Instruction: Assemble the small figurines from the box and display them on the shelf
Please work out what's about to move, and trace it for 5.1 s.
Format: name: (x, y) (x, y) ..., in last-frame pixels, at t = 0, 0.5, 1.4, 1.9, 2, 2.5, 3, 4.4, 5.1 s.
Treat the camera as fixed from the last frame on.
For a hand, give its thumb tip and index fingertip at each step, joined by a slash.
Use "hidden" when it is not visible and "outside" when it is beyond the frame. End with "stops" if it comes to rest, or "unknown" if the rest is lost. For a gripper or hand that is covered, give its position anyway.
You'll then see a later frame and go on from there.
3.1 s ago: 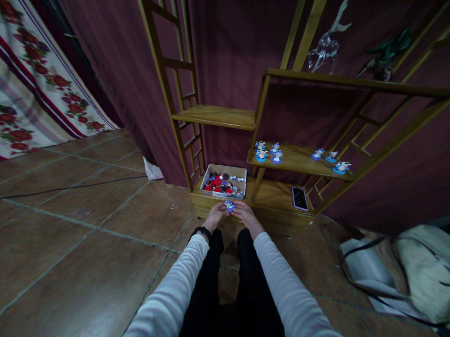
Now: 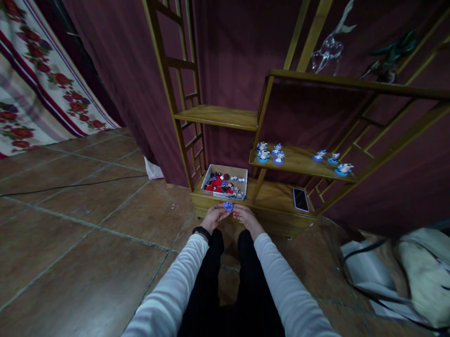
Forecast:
purple and white duck figurine: (228, 206) (232, 206) (233, 208) (230, 205) (230, 207) (230, 205) (230, 207) (239, 205) (232, 205)
left hand: (228, 210)/(226, 207) (231, 211)/(230, 208) (230, 208)/(230, 209) (228, 210)/(226, 208) (229, 210)/(226, 208) (229, 208)/(228, 207) (229, 207)/(227, 208) (232, 212)/(236, 205) (231, 213)/(232, 205)

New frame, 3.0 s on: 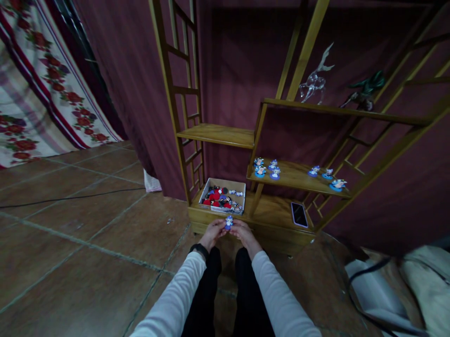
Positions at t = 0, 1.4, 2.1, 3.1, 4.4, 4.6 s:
purple and white duck figurine: (229, 223) (237, 221) (230, 221) (230, 226) (229, 221) (230, 222)
left hand: (227, 223)/(225, 223) (230, 229)/(234, 220) (229, 229)/(230, 221) (232, 233)/(229, 228) (233, 229)/(232, 228) (232, 229)/(231, 228)

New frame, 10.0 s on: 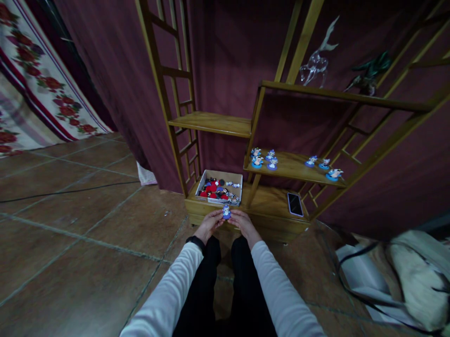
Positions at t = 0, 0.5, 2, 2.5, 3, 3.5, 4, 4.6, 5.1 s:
left hand: (224, 216)/(224, 212) (223, 214)/(224, 213) (223, 215)/(223, 214) (224, 217)/(223, 213) (224, 215)/(224, 213) (227, 218)/(225, 213) (229, 220)/(228, 214) (232, 223)/(229, 217) (232, 224)/(229, 217)

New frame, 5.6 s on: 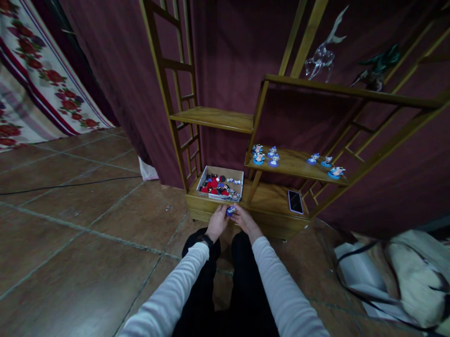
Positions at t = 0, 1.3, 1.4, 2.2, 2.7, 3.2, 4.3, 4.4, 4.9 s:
right hand: (234, 206)/(230, 206) (235, 209)/(233, 207) (235, 208)/(232, 207) (231, 212)/(231, 206) (232, 211)/(232, 207) (232, 214)/(234, 211) (228, 219)/(232, 212) (228, 218)/(232, 211) (231, 214)/(232, 210)

